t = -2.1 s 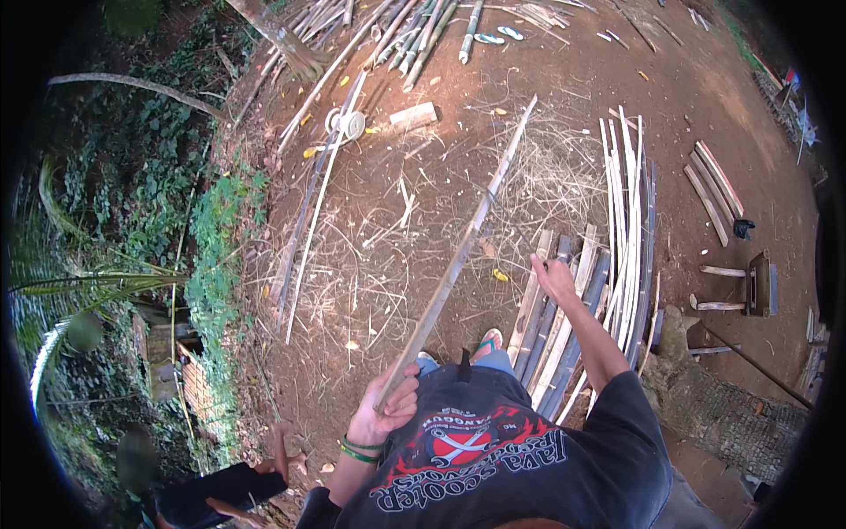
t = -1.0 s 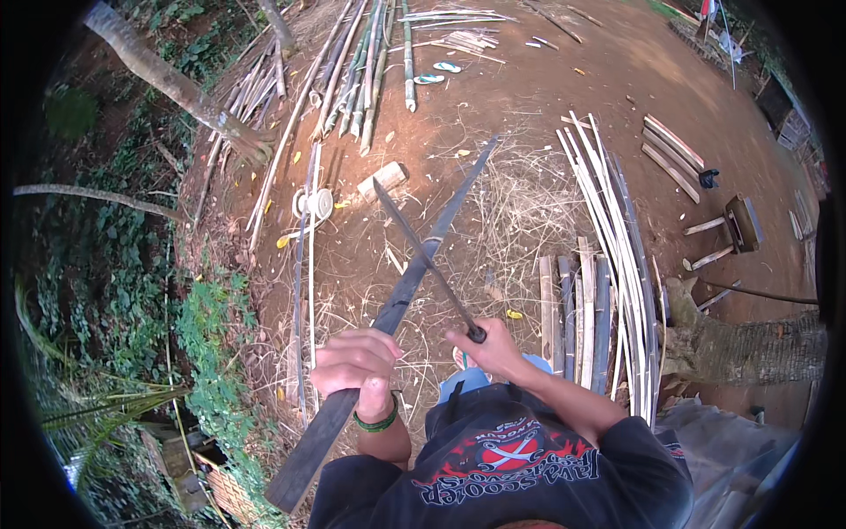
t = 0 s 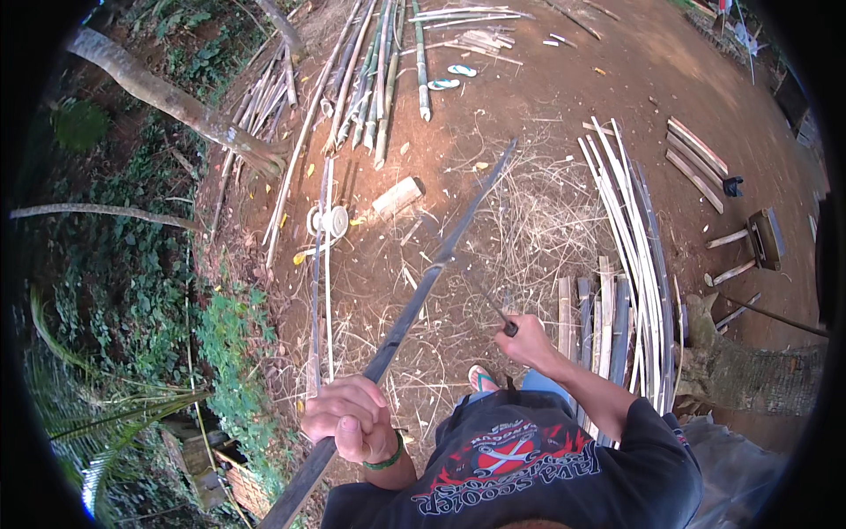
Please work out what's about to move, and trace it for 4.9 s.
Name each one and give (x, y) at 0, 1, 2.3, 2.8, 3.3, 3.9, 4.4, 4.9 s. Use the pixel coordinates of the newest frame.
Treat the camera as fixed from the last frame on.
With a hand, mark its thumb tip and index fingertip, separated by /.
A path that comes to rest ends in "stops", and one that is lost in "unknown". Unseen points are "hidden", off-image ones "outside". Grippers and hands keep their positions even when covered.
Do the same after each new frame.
long bamboo slat with dark skin: (416, 300) (482, 234) (463, 206) (421, 248) (422, 230) (462, 179) (496, 159) (476, 182)
machete with dark handle: (478, 288) (509, 257) (579, 275) (433, 283) (505, 228) (470, 231) (526, 184) (436, 250)
left hand: (349, 414)/(356, 429) (389, 424)/(403, 446) (256, 416)/(317, 404) (258, 406)/(319, 394) (266, 408)/(318, 392) (247, 411)/(319, 397) (367, 417)/(338, 326) (307, 452)/(349, 334)
right hand: (497, 343)/(501, 343) (530, 283)/(534, 286) (576, 289)/(584, 295) (477, 309)/(479, 309) (497, 267)/(500, 270) (517, 252)/(522, 251) (548, 228)/(553, 234) (510, 283)/(515, 283)

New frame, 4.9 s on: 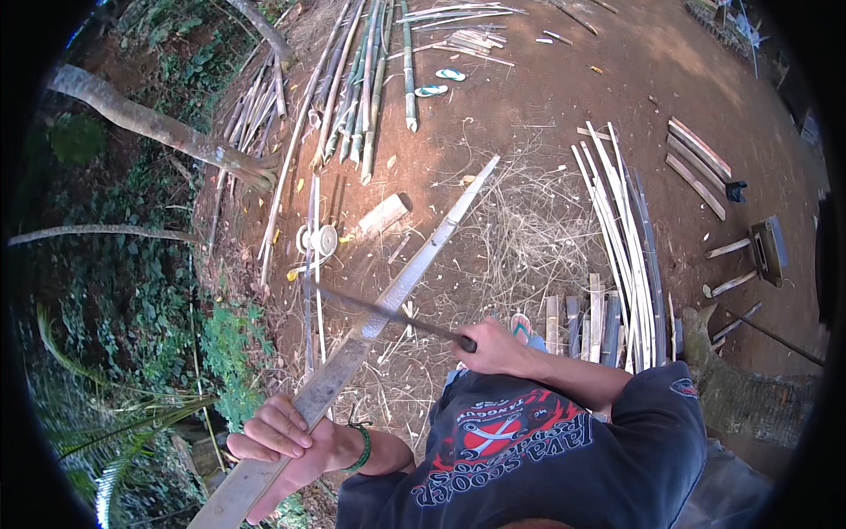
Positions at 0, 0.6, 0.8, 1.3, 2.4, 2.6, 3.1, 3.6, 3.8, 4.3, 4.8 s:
long bamboo slat with dark skin: (394, 296) (375, 339) (372, 332) (326, 366) (251, 408) (302, 362) (345, 334) (347, 334) (346, 335) (335, 336) (263, 427)
machete with dark handle: (390, 315) (491, 264) (436, 296) (469, 251) (424, 257) (417, 278) (424, 303) (397, 372) (434, 299) (418, 353) (429, 286)
left hand: (256, 523)/(273, 458) outside/(268, 477) outside/(270, 480) outside (192, 527)/(203, 499) outside/(236, 515) outside outside outside outside outside/(212, 520)
right hand: (463, 348)/(471, 345) (502, 295)/(509, 295) (487, 317)/(495, 314) (502, 305)/(511, 306) (473, 310)/(486, 310) (458, 326)/(474, 325) (460, 342)/(468, 342) (465, 349)/(471, 346) (476, 324)/(484, 323) (471, 342)/(478, 339) (471, 320)/(480, 320)

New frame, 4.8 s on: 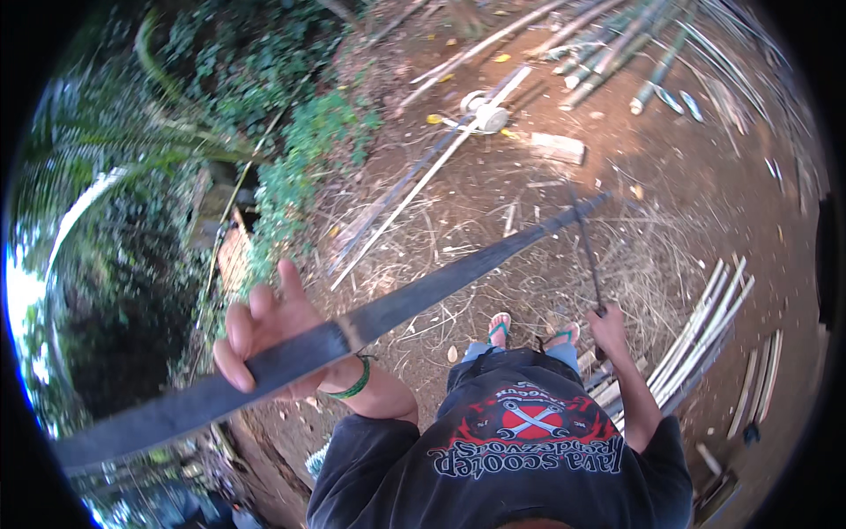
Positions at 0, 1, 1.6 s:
long bamboo slat with dark skin: (430, 290) (357, 352) (448, 369)
machete with dark handle: (588, 255) (342, 340) (553, 297)
left hand: (237, 399)/(231, 371) (190, 440)/(223, 422) (210, 482)/(245, 459)
right hand: (591, 315)/(594, 321) (419, 418)/(433, 418) (539, 361)/(543, 368)

